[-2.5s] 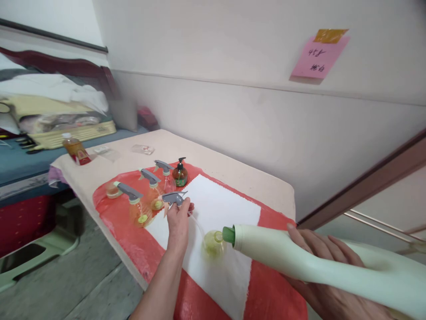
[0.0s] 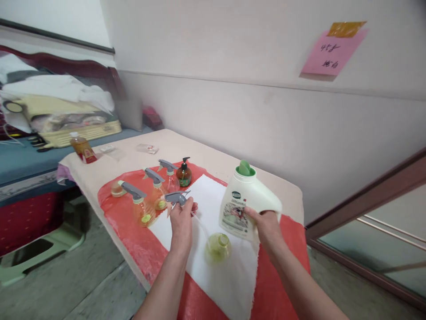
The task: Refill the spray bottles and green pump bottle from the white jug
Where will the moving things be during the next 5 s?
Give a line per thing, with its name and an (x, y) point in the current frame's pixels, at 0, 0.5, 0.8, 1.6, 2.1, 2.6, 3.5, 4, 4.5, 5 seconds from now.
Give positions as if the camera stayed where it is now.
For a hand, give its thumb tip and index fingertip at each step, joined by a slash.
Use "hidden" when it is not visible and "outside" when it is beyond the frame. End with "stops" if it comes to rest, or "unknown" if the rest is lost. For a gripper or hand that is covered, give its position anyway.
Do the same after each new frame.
white detergent jug with green spout: (245, 204) (236, 196) stops
round yellow spray bottle: (218, 247) (218, 247) (223, 251) (247, 246) (240, 247) (239, 247) (249, 264) (250, 261) (233, 245) (230, 246)
grey spray head with orange nozzle: (176, 197) (180, 204) (218, 213) (211, 209) (209, 208) (212, 210) (219, 214) (218, 215) (199, 208) (198, 208)
left hand: (191, 197)/(192, 201) (194, 204)/(201, 207) (229, 221)/(228, 226) (225, 214)/(229, 216) (223, 213)/(226, 218) (226, 216)/(229, 218) (234, 221)/(236, 228) (233, 221)/(234, 226) (217, 211)/(217, 217) (214, 210)/(215, 216)
right hand: (244, 204)/(244, 201) (243, 242)/(245, 223) (218, 264)/(222, 230) (239, 256)/(248, 229) (234, 260)/(242, 231) (231, 260)/(242, 232) (255, 253)/(238, 238) (249, 257)/(246, 246) (232, 265)/(239, 232) (241, 247)/(228, 234)

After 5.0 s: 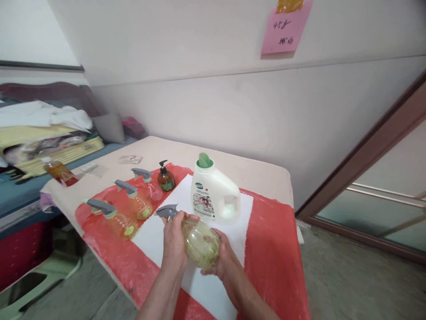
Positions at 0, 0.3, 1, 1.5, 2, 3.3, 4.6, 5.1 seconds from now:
round yellow spray bottle: (201, 244) (204, 243) (210, 247) (206, 245) (207, 254) (204, 249) hidden (264, 196)
grey spray head with orange nozzle: (168, 212) (172, 212) (177, 213) (176, 211) (178, 211) (176, 214) hidden (271, 178)
left hand: (185, 211)/(188, 216) (185, 209)/(193, 216) (188, 212)/(198, 218) (191, 213)/(197, 217) (191, 215)/(196, 221) (193, 215)/(198, 220) (211, 225)/(211, 218) (123, 213)/(115, 215)
right hand: (212, 244)/(206, 232) (203, 269)/(214, 232) (223, 248)/(211, 243) (208, 267)/(214, 237) (225, 238)/(197, 257) (200, 272)/(211, 233) unknown

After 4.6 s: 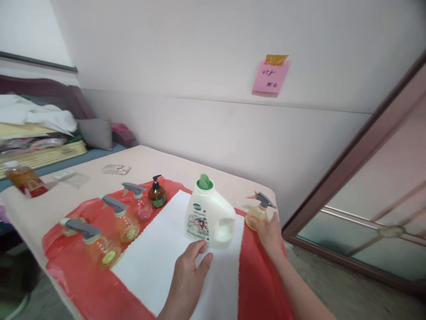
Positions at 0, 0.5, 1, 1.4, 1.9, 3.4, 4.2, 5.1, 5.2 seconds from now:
white detergent jug with green spout: (208, 215) (208, 215) (208, 215) (208, 215) (208, 215) (208, 215) (204, 212) (275, 274) (297, 294)
ribbed yellow-green spray bottle: (102, 251) (102, 251) (89, 268) (201, 282) (196, 284) (202, 270) (187, 276) stops
grey spray head with green nozzle: (83, 228) (83, 228) (80, 241) (171, 237) (155, 244) (73, 266) (91, 254) (111, 244) (113, 243)
left hand: (207, 252)/(206, 243) (111, 239)/(100, 241) (104, 236)/(88, 236) (193, 251)/(187, 246) (171, 237)/(174, 249) (96, 238)/(108, 245) (115, 228)/(121, 236) (134, 225)/(138, 232) (136, 225)/(140, 232)

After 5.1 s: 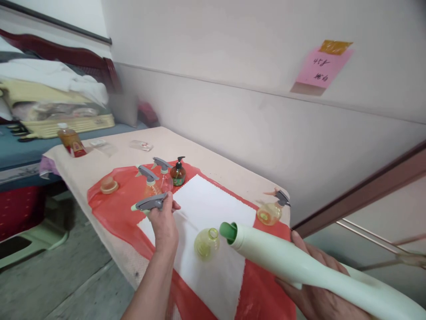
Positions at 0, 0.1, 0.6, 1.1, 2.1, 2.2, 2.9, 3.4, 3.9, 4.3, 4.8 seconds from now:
white detergent jug with green spout: (298, 258) (319, 277) (317, 272) (316, 270) (313, 268) (313, 268) (313, 267) stops
left hand: (170, 193)/(171, 199) (171, 193)/(172, 200) (174, 194)/(177, 202) stops

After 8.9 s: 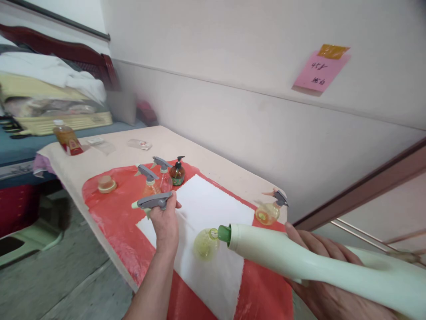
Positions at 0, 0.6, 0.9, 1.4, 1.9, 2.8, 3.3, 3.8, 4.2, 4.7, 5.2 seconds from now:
white detergent jug with green spout: (318, 265) (318, 264) (318, 264) (316, 264) (288, 252) (230, 197) stops
ribbed yellow-green spray bottle: (206, 244) (206, 244) (206, 244) (206, 244) (206, 244) (206, 244) (215, 243) (225, 244) (227, 245) (218, 240) (216, 237)
grey spray head with green nozzle: (153, 201) (153, 202) (153, 202) (153, 202) (153, 201) (146, 203) (169, 207) (198, 208) (197, 209) (181, 209) (179, 208)
left hand: (173, 194)/(176, 203) (173, 194)/(176, 203) (173, 194)/(176, 203) (172, 194)/(176, 203) (171, 192)/(175, 202) (160, 191)/(166, 199) (190, 201)/(194, 209) (209, 207)/(215, 213) (211, 209)/(216, 213) (199, 205)/(199, 214) (198, 205)/(198, 213)
right hand: (306, 258)/(285, 229) (309, 259)/(284, 230) (307, 261)/(282, 231) (300, 260)/(283, 230) (268, 249)/(285, 251) (222, 251)/(234, 227) (210, 256)/(218, 228) (220, 258)/(226, 231) (221, 259)/(227, 230) (223, 255)/(221, 232) (227, 252)/(219, 231)

